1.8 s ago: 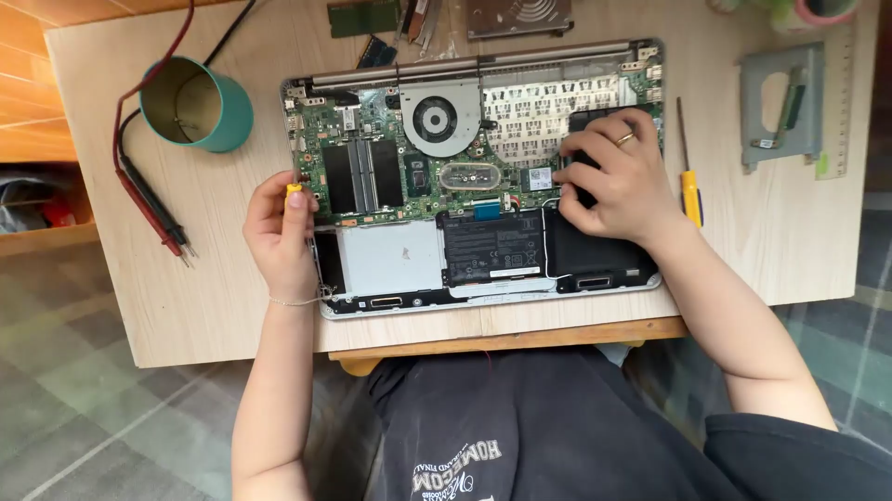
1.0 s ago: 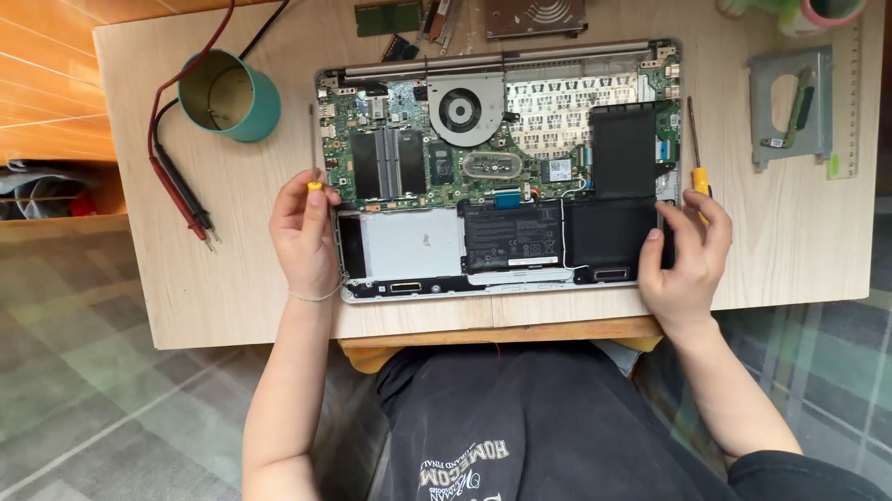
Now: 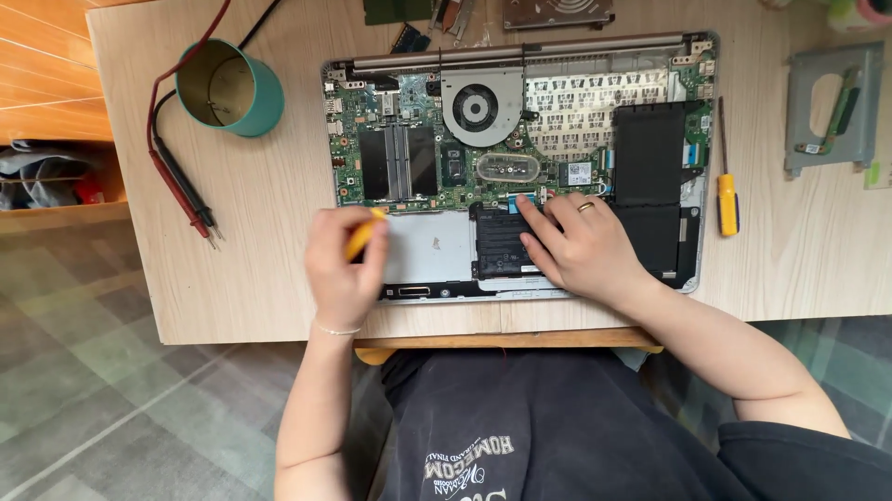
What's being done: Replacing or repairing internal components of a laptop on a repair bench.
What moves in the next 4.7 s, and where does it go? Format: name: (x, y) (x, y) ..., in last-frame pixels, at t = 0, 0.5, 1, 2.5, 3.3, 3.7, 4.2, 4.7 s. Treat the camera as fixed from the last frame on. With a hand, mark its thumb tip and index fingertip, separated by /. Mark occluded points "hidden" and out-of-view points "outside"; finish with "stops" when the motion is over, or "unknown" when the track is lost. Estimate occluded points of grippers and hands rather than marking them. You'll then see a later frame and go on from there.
yellow and red screwdriver: (378, 216) (378, 198) (382, 190) stops
left hand: (390, 229)/(379, 223) (380, 214)/(373, 197) (417, 226)/(413, 202) (505, 249)/(511, 230) (498, 244)/(506, 221) (502, 246)/(514, 217) (507, 242)/(509, 209) (499, 231)/(500, 209)

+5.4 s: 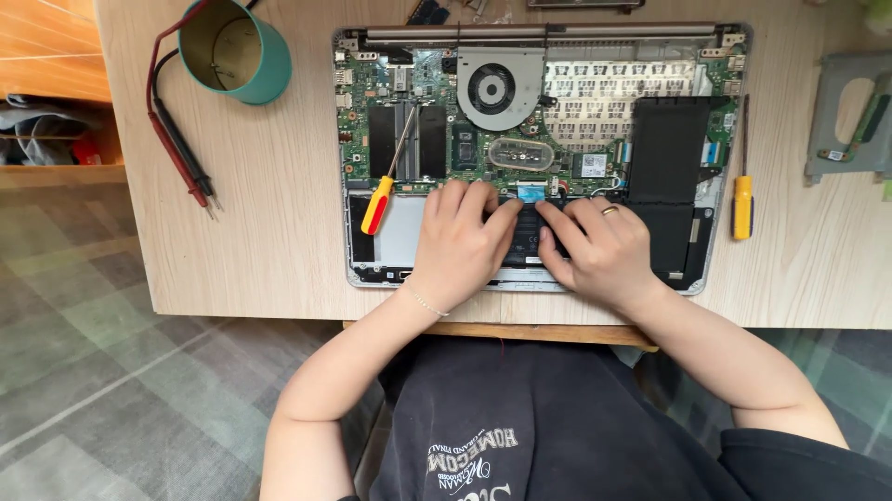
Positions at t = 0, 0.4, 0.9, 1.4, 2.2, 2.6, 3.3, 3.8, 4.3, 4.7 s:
yellow and dark blue screwdriver: (743, 175) (743, 175) (741, 211) (447, 233) (453, 206) (453, 200) (442, 209) (442, 215) (444, 217) (449, 226)
ribbon cable with blue tab: (531, 193) (548, 185) (548, 185) (548, 185) (539, 183) (541, 185) (541, 187) (541, 187) (540, 182) (530, 180)
left hand: (509, 221)/(516, 202) (500, 232)/(507, 205) (548, 284)/(555, 264) (460, 244)/(449, 206) (448, 218)/(472, 193) (454, 210)/(472, 192) (449, 218)/(455, 199) (441, 224)/(445, 206) (442, 225)/(446, 209) (454, 234)/(455, 211)
right hand: (546, 227)/(542, 205) (733, 208)/(748, 196) (721, 262)/(718, 257) (562, 253)/(561, 227) (543, 224)/(540, 194) (537, 229)/(538, 195) (538, 226)/(539, 188) (541, 226)/(536, 193) (539, 223)/(531, 182) (546, 217)/(543, 187)

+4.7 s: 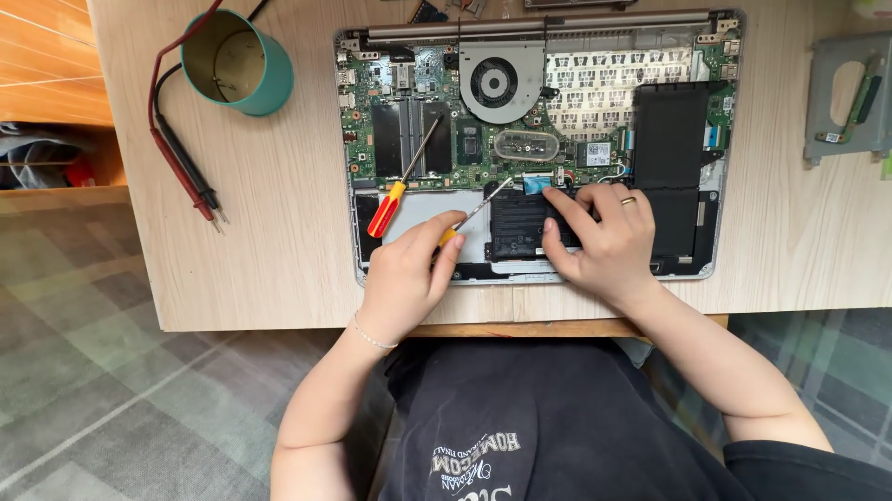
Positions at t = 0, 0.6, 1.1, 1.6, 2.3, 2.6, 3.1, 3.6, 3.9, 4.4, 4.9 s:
yellow and dark blue screwdriver: (454, 230) (468, 216) (466, 207) (470, 210) (470, 211) (470, 211) (364, 197) (357, 93) stops
left hand: (459, 238)/(460, 215) (474, 223)/(475, 210) (473, 213)/(472, 199) (474, 217)/(475, 201) (476, 218)/(475, 204) (473, 220)/(474, 205) (370, 204)/(366, 184) (367, 98)/(361, 76) (364, 97)/(353, 77) (367, 99)/(356, 77) (365, 103)/(358, 83)
right hand: (550, 220)/(547, 190) (546, 224)/(551, 197) (548, 224)/(545, 197) (546, 198)/(553, 184) (538, 196)/(543, 184) (541, 195)/(542, 182) (538, 200)/(538, 191) (557, 213)/(536, 188) (558, 204)/(544, 190) (550, 195)/(543, 182) (541, 200)/(541, 186)

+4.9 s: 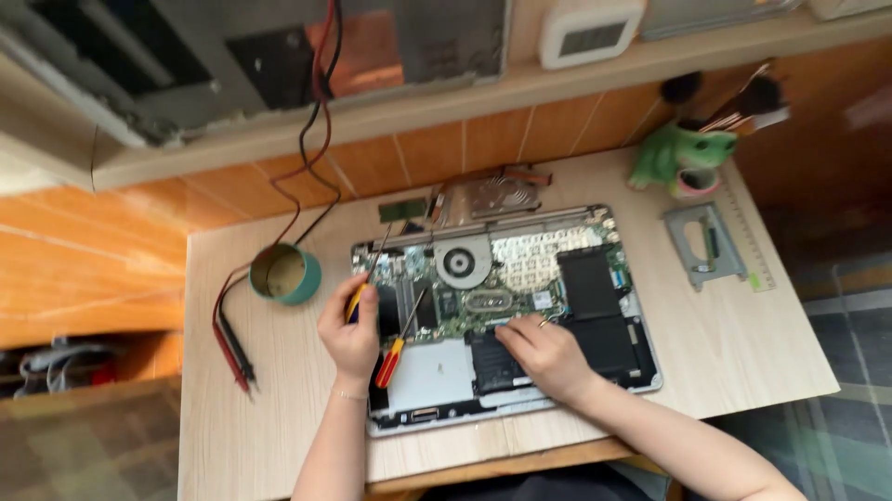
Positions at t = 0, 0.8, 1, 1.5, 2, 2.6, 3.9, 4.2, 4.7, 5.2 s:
yellow and dark blue screwdriver: (362, 287) (356, 278) (356, 280) (361, 284) (439, 326) (438, 317) (435, 316) (434, 314) (427, 306) (425, 311)
left hand: (372, 290)/(366, 279) (363, 283)/(357, 270) (362, 283)/(355, 272) (370, 287)/(364, 275) (441, 334)/(441, 326) (444, 321)/(444, 310) (442, 320)/(439, 307) (440, 317)/(438, 305) (433, 311)/(432, 298) (430, 313)/(429, 300)
right hand: (506, 341)/(503, 330) (505, 337)/(508, 330) (505, 335)/(511, 329) (505, 337)/(515, 330) (513, 334)/(513, 321) (525, 348)/(506, 324) (521, 343)/(505, 326) (520, 347)/(504, 325) stops

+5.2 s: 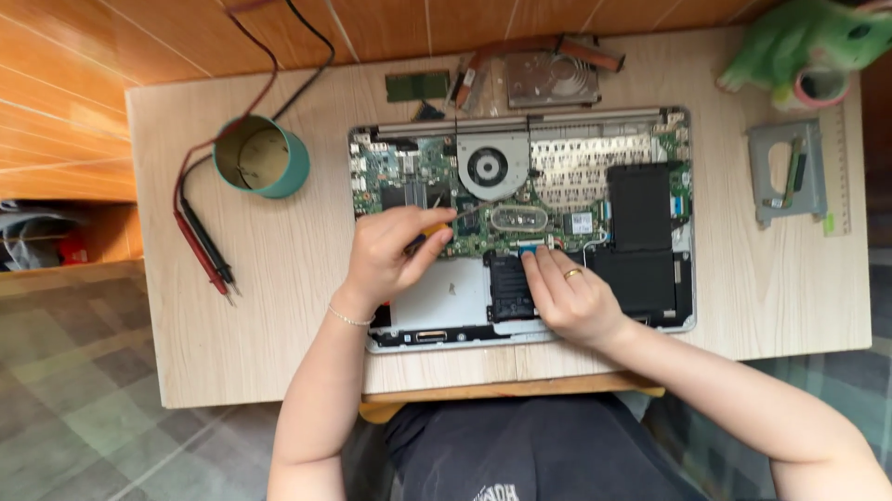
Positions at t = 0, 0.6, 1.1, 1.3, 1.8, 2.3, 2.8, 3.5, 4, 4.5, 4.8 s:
yellow and dark blue screwdriver: (445, 225) (442, 218) (440, 217) (439, 218) (441, 221) (442, 221) (442, 222) (472, 252) (473, 249) stops
left hand: (450, 228)/(450, 213) (449, 223)/(448, 208) (447, 223)/(445, 209) (447, 222)/(446, 207) (448, 224)/(447, 209) (449, 225)/(448, 210) (450, 226)/(448, 211) (470, 258)/(470, 251) stops

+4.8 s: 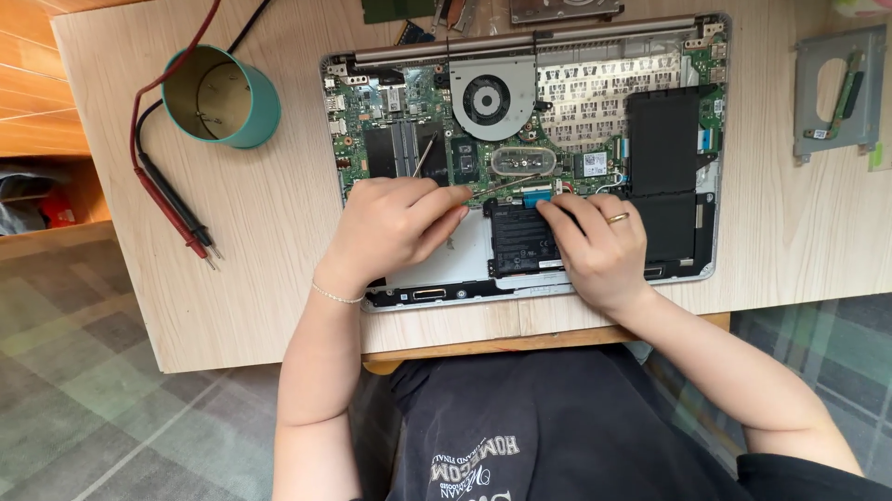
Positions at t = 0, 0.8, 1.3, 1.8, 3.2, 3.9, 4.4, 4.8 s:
right hand: (561, 223)/(544, 202) (548, 211)/(549, 200) (524, 256)/(532, 222) (531, 255)/(536, 220) (543, 201)/(543, 188) (541, 194)/(544, 186) (548, 218)/(551, 205) (543, 221)/(547, 210)

